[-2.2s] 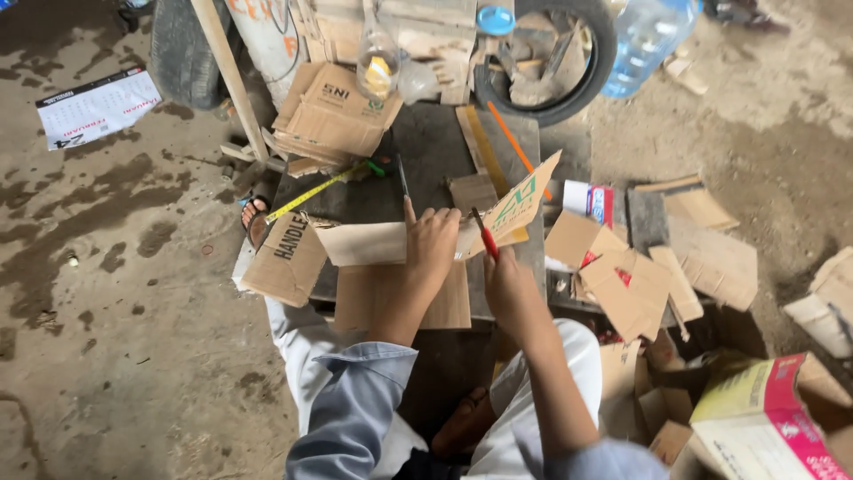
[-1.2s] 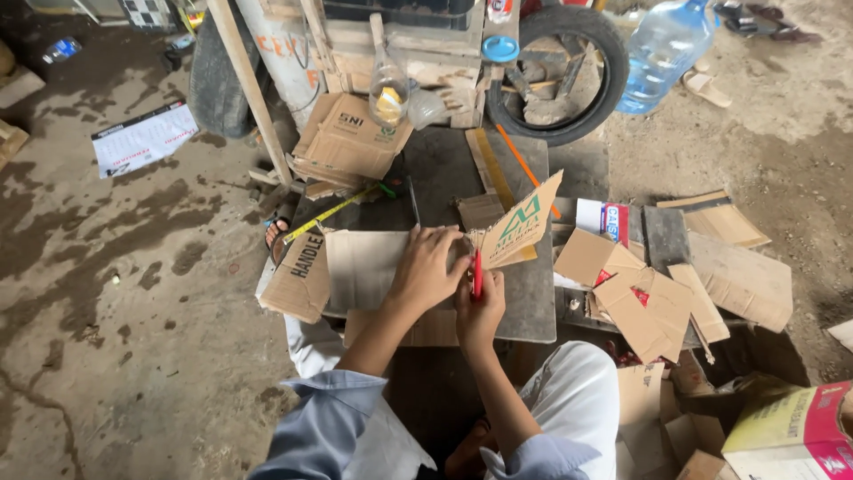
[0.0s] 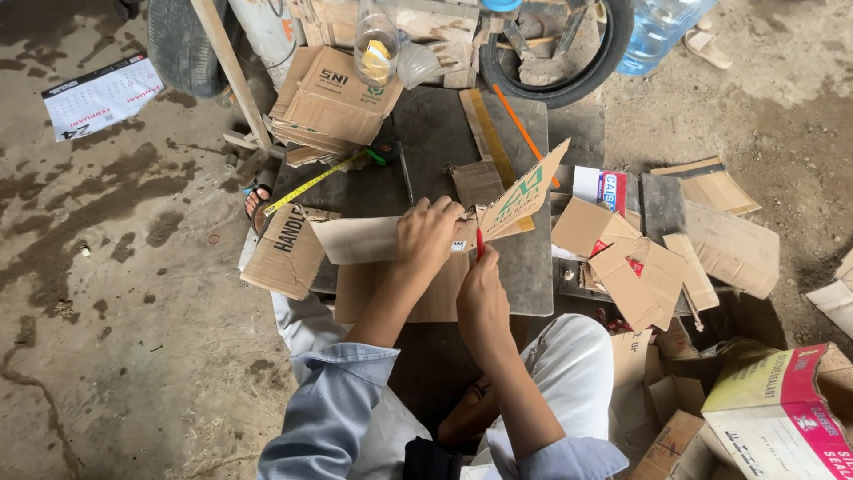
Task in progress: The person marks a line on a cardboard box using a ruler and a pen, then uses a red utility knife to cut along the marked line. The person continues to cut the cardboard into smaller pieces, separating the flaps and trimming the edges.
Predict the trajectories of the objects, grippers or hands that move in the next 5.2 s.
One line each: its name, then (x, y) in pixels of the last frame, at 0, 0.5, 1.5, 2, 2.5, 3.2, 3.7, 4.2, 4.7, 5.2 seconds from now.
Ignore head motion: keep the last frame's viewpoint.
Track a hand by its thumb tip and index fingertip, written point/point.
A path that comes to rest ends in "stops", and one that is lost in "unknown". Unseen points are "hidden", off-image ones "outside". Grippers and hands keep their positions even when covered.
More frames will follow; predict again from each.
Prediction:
red utility knife: (480, 239) (475, 224) (484, 236) (486, 234) (475, 211) (475, 209) (481, 226) stops
left hand: (460, 228)/(456, 220) (463, 223)/(457, 221) (464, 218)/(462, 214) (459, 210)/(458, 208) stops
right hand: (478, 265)/(483, 251) (476, 246)/(479, 252) (484, 258)/(486, 264) (486, 255)/(488, 259) (475, 234)/(477, 239) (477, 231)/(478, 239) (483, 245)/(482, 249) stops

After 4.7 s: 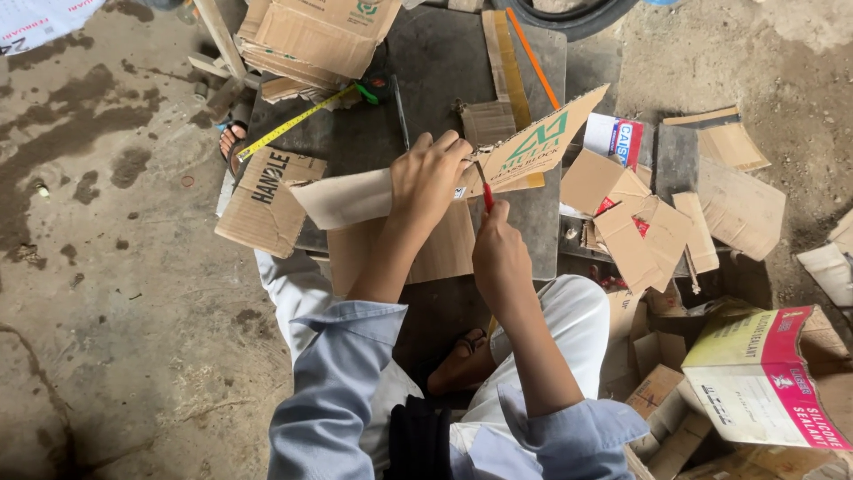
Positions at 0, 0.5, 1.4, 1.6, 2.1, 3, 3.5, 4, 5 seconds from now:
red utility knife: (488, 196) (483, 194) (474, 191) (477, 195) (494, 206) (474, 194) (473, 191) (475, 202) (475, 212)
left hand: (464, 166)/(461, 164) (465, 164)/(461, 161) (476, 169)/(468, 157) (477, 165)/(464, 164) (474, 162)/(463, 160) (471, 161)/(463, 152) (470, 165)/(465, 158) (470, 165)/(467, 160) (481, 176)/(474, 169)
right hand: (488, 218)/(489, 225) (489, 210)/(489, 220) (476, 202)/(478, 210) (482, 209)/(484, 219) (497, 224)/(496, 234) (481, 211)/(482, 217) (473, 209)/(477, 214) (476, 217)/(479, 226) (474, 220)/(478, 229)

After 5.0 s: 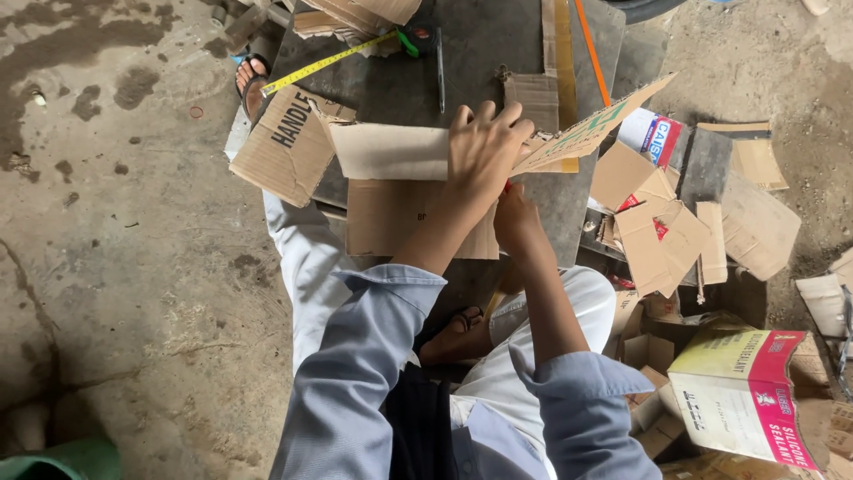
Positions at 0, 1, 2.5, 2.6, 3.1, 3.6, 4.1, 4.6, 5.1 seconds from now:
red utility knife: (508, 188) (508, 205) hidden hidden (508, 219) (491, 213) (557, 289) (639, 165) (731, 213)
large folded cardboard with white label: (413, 175) (415, 180) (419, 181) (418, 181) (420, 182) (409, 190) (409, 187) (412, 177) (429, 126)
cardboard flap with green logo: (584, 133) (590, 138) (600, 134) (602, 127) (600, 132) (587, 131) (592, 132) (582, 180) (612, 254)
left hand: (522, 151)/(517, 142) (530, 147)/(519, 151) (547, 158)/(534, 163) (544, 155)/(530, 160) (539, 150)/(526, 159) (525, 157)/(517, 153) (527, 159)/(519, 145) (529, 119)/(531, 110) (627, 225)/(629, 188)
right hand: (506, 196)/(507, 206) (507, 223)/(508, 220) (498, 234)/(499, 224) (502, 239)/(502, 230) (505, 233)/(508, 243) (497, 238)/(501, 231) (531, 290)/(542, 284) (608, 170)/(627, 162) (661, 217)/(666, 229)

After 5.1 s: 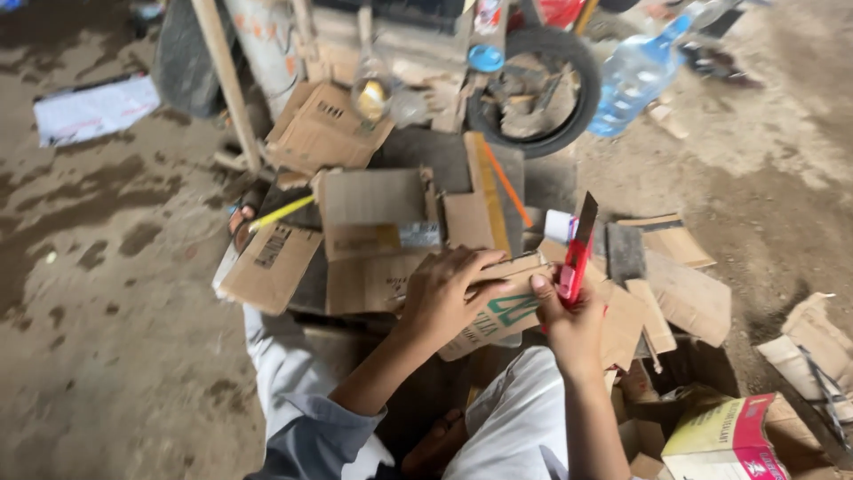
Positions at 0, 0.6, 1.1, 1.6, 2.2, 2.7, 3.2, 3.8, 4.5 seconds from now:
red utility knife: (574, 264) (501, 332) (457, 331) (476, 380) (474, 382) (472, 402) (458, 397) (467, 420) (474, 398)
cardboard flap with green logo: (504, 304) (436, 299) (407, 267) (422, 262) (421, 270) (428, 277) (413, 286) (418, 291) (431, 287)
left hand: (503, 280)/(499, 254) (435, 299)/(429, 301) (436, 306)/(432, 313) (452, 298)/(440, 323) (442, 311)/(443, 322) (446, 319)/(448, 323) (423, 330)/(424, 336) (430, 335)/(431, 343) (449, 327)/(445, 345)
right hand: (533, 273)/(540, 282) (502, 346)/(501, 330) (454, 338)/(449, 329) (473, 409)/(483, 368) (477, 410)/(475, 376) (473, 435)/(478, 389) (462, 436)/(471, 392) (471, 445)/(469, 410) (473, 426)/(477, 385)

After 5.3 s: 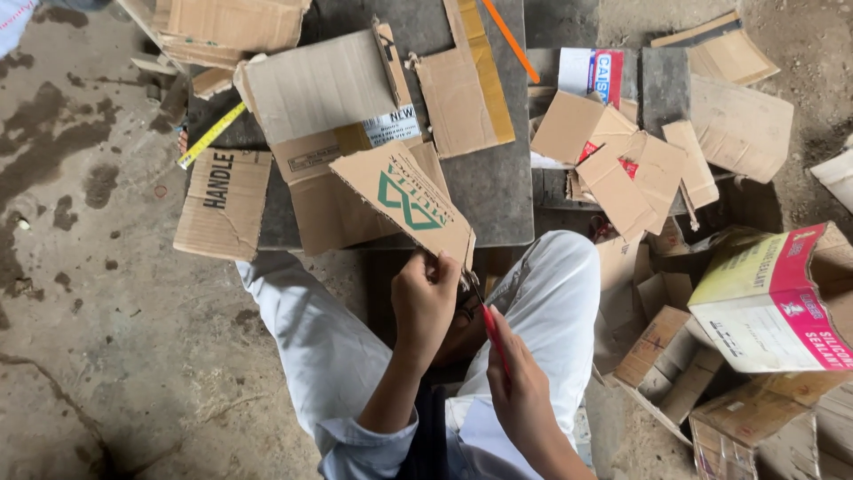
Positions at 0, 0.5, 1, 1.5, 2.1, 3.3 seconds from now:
red utility knife: (492, 329) (490, 320) (512, 305) (493, 350) (496, 333) (497, 383)
cardboard flap with green logo: (411, 200) (412, 203) (416, 203) (407, 216) (409, 206) (406, 236)
left hand: (445, 258)/(445, 283) (450, 259)/(451, 279) (444, 266)/(439, 288) (445, 270)/(443, 293) (449, 261)/(448, 283) (437, 280)/(430, 303)
right hand: (496, 360)/(491, 318) (493, 353)/(492, 311) (520, 328)/(523, 292) (495, 369)/(495, 338) (498, 358)/(495, 320) (498, 388)/(507, 358)

